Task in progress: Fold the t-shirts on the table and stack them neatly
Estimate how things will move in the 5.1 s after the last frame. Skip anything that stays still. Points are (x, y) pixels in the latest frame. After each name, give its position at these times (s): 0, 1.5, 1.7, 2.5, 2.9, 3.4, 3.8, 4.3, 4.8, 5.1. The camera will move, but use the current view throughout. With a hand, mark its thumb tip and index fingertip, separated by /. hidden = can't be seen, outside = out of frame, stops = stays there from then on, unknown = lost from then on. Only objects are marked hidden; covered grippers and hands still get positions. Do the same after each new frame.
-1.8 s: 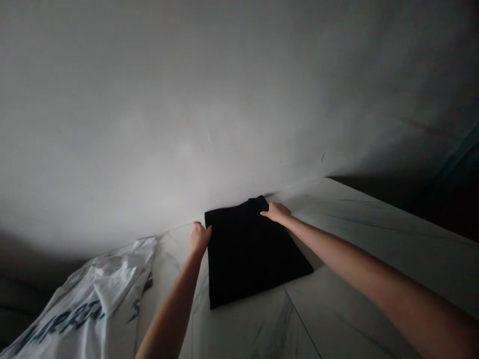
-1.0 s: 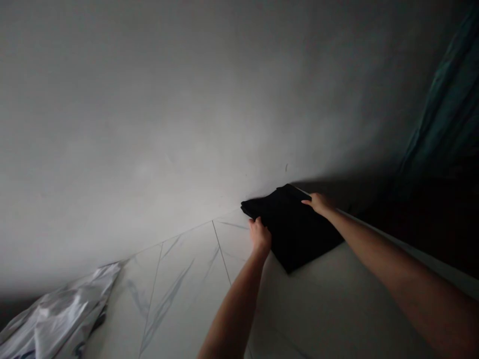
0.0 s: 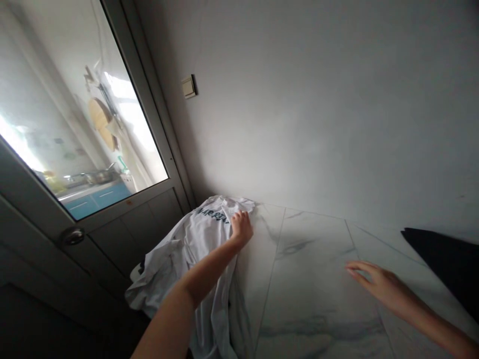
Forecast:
white t-shirt with lettering: (195, 264) hidden hidden (308, 322) (299, 324) (309, 274) (383, 151) hidden hidden outside
left hand: (251, 225)/(247, 217) outside (318, 273)/(328, 280) (290, 242)/(290, 241) (272, 238)/(272, 239) (260, 141)/(256, 143) outside/(249, 1) (247, 142)/(247, 145) outside/(188, 358) (272, 197)/(266, 197)

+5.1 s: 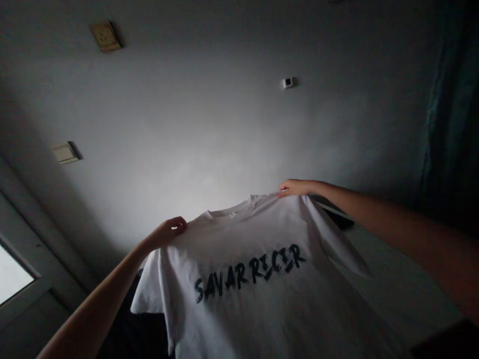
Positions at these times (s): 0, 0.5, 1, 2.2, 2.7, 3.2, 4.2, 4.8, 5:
white t-shirt with lettering: (254, 294) (247, 274) (248, 271) (261, 310) (263, 305) (257, 287) (256, 284) (257, 292) (249, 299)
left hand: (185, 228)/(183, 231) (205, 235)/(208, 237) (208, 233)/(210, 235) (184, 355)/(185, 349) outside/(182, 355) (187, 256)/(182, 258) (222, 241)/(220, 234) (177, 266)/(170, 263) (176, 257)/(176, 255)
right hand: (276, 198)/(287, 198) (262, 212)/(265, 216) (261, 214)/(264, 216) (356, 297)/(367, 297) (352, 293)/(364, 296) unknown

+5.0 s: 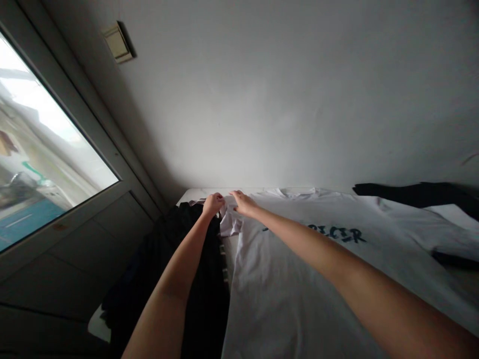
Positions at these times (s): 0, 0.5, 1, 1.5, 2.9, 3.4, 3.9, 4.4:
white t-shirt with lettering: (307, 279) (313, 289) (352, 312) (359, 312) outside outside (384, 339) (349, 309)
left hand: (223, 202)/(224, 199) (242, 242)/(236, 235) (271, 358)/(275, 320) outside outside outside outside (261, 211)/(267, 211)
right hand: (234, 209)/(226, 197) (239, 188)/(237, 185) (289, 184)/(288, 182) (303, 195)/(304, 195) outside outside outside (286, 205)/(281, 203)

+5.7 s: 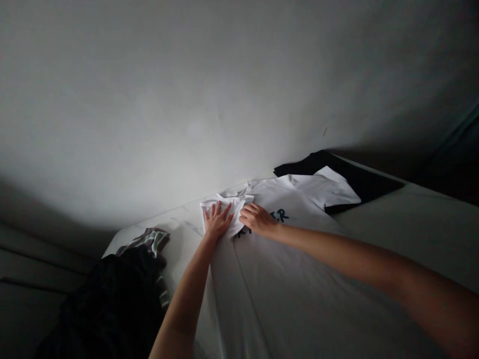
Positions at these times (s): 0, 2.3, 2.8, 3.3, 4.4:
white t-shirt with lettering: (281, 274) (270, 296) (269, 278) (268, 264) (282, 312)
left hand: (231, 215)/(230, 204) (248, 197)/(243, 197) (253, 186)/(248, 184) (254, 185)/(251, 183) (331, 272)/(335, 252)
right hand: (242, 221)/(242, 224) (374, 353)/(340, 317) unknown

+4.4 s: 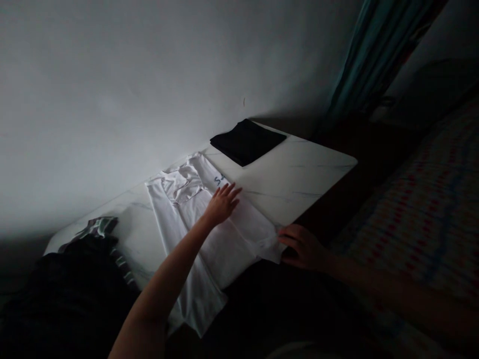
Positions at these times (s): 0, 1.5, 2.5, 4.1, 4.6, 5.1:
white t-shirt with lettering: (210, 234) (206, 221) (211, 227) (190, 195) (192, 193) (186, 194)
left hand: (238, 201)/(242, 190) (184, 188)/(184, 182) (193, 220)/(196, 203) (150, 175)/(148, 181) (148, 177)/(148, 178) (172, 186)/(165, 179)

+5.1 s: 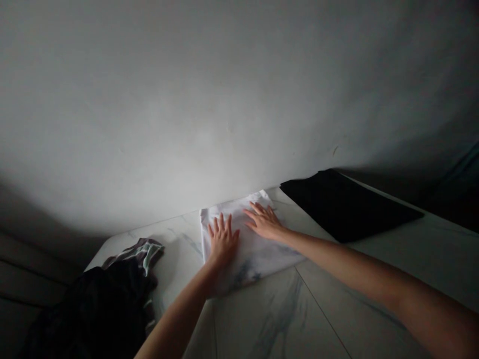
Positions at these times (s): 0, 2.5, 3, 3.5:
white t-shirt with lettering: (243, 242) (346, 196) (358, 191) (358, 197)
left hand: (230, 227)/(225, 214) (291, 183)/(288, 184) (338, 218)/(320, 205) (339, 230)/(335, 227)
right hand: (250, 216)/(247, 205) (346, 170)/(348, 175) (387, 187)/(386, 186) (389, 194)/(389, 190)

